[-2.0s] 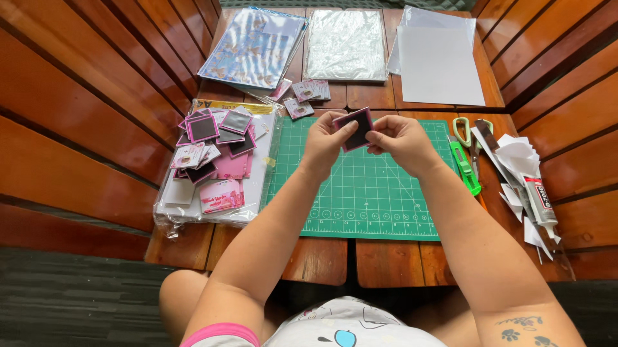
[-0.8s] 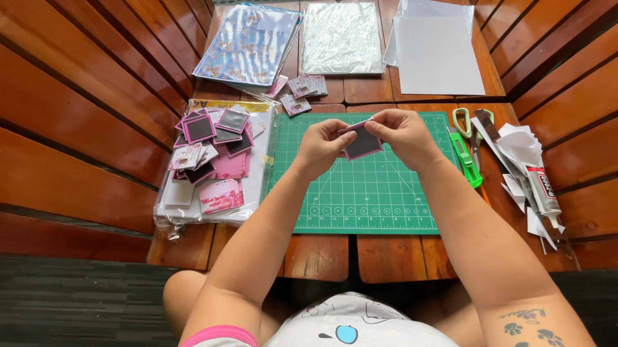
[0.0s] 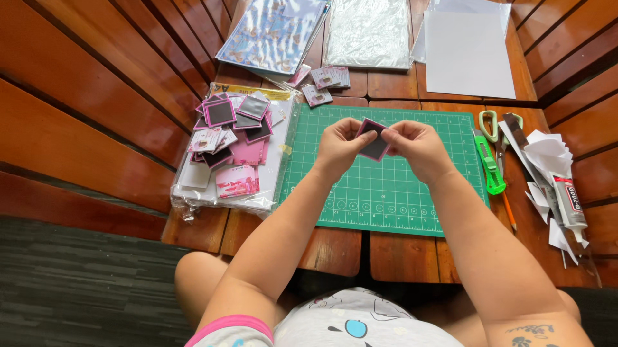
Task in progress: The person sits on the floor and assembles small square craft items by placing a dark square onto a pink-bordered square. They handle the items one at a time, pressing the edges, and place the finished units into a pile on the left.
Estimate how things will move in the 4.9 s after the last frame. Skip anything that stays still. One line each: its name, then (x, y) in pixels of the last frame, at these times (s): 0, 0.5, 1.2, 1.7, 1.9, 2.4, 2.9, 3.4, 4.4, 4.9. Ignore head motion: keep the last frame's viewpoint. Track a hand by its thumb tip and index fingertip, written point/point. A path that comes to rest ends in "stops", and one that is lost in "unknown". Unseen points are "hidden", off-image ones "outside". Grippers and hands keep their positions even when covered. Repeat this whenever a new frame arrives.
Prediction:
pink-bordered square magnet with dark back and printed front: (373, 140) (369, 147) (371, 137) (371, 142) (367, 143) (366, 144) (365, 152) (371, 162) (367, 162) (372, 170)
left hand: (378, 131)/(372, 130) (370, 133)/(364, 139) (373, 143)/(365, 143) (352, 143)/(360, 123) (350, 144)/(357, 125) (347, 142)/(356, 126) (362, 148)/(363, 131) (374, 160)/(373, 153) (364, 159)/(361, 158) (364, 169)/(360, 172)
right hand: (382, 132)/(384, 136) (374, 141)/(375, 143) (376, 144)/(378, 146) (382, 146)/(380, 145) (380, 149)/(377, 147) (377, 146)/(374, 144) (376, 152)/(373, 150) (372, 169)/(375, 165) (378, 165)/(378, 154) (382, 156)/(381, 153)

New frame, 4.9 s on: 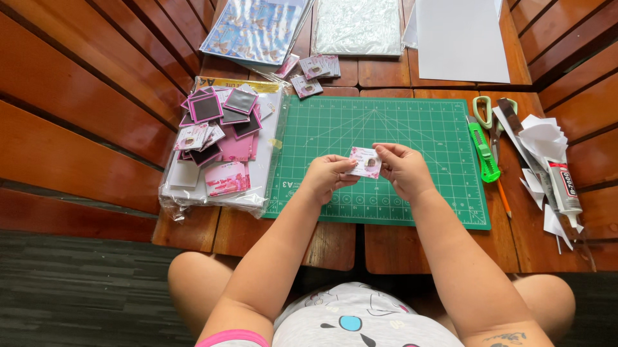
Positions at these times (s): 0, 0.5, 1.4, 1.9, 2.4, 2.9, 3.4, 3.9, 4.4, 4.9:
pink-bordered square magnet with dark back and printed front: (365, 162) (365, 166) (362, 158) (374, 154) (373, 155) (368, 149) (364, 155) (376, 147) (380, 146) (374, 150)
left hand: (356, 162)/(353, 164) (360, 156)/(356, 157) (357, 153)/(354, 152) (361, 154)/(365, 159) (358, 150)/(365, 156) (364, 145)/(359, 144) (363, 149)/(359, 143) (366, 146)/(366, 144) (360, 152)/(357, 163) (369, 152)/(367, 148)
right hand: (374, 147)/(373, 145) (370, 153)/(369, 154) (366, 157)/(370, 152) (379, 153)/(383, 156) (386, 152)/(389, 162) (377, 148)/(385, 146) (373, 155)/(378, 149) (381, 151)/(388, 143) (394, 150)/(396, 160) (375, 155)/(384, 143)

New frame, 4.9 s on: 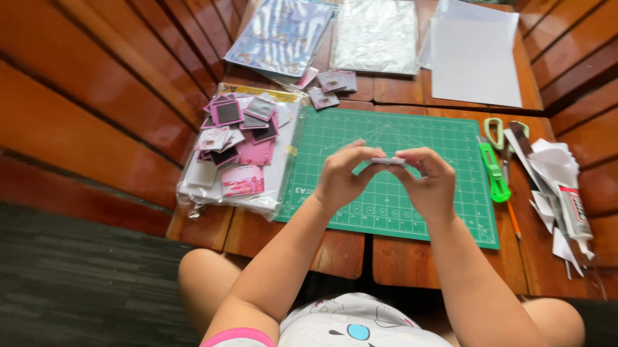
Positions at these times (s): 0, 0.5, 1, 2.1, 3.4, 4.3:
pink-bordered square magnet with dark back and printed front: (388, 161) (365, 167) (367, 168) (228, 94) (248, 113) (248, 113)
left hand: (384, 162)/(383, 158) (367, 159)/(360, 166) (363, 154)/(363, 165) (242, 82)/(233, 87) (352, 93)/(350, 66) (358, 95)/(357, 69)
right hand: (389, 166)/(399, 154) (376, 154)/(374, 173) (373, 161)/(371, 174) (384, 165)/(387, 170) stops

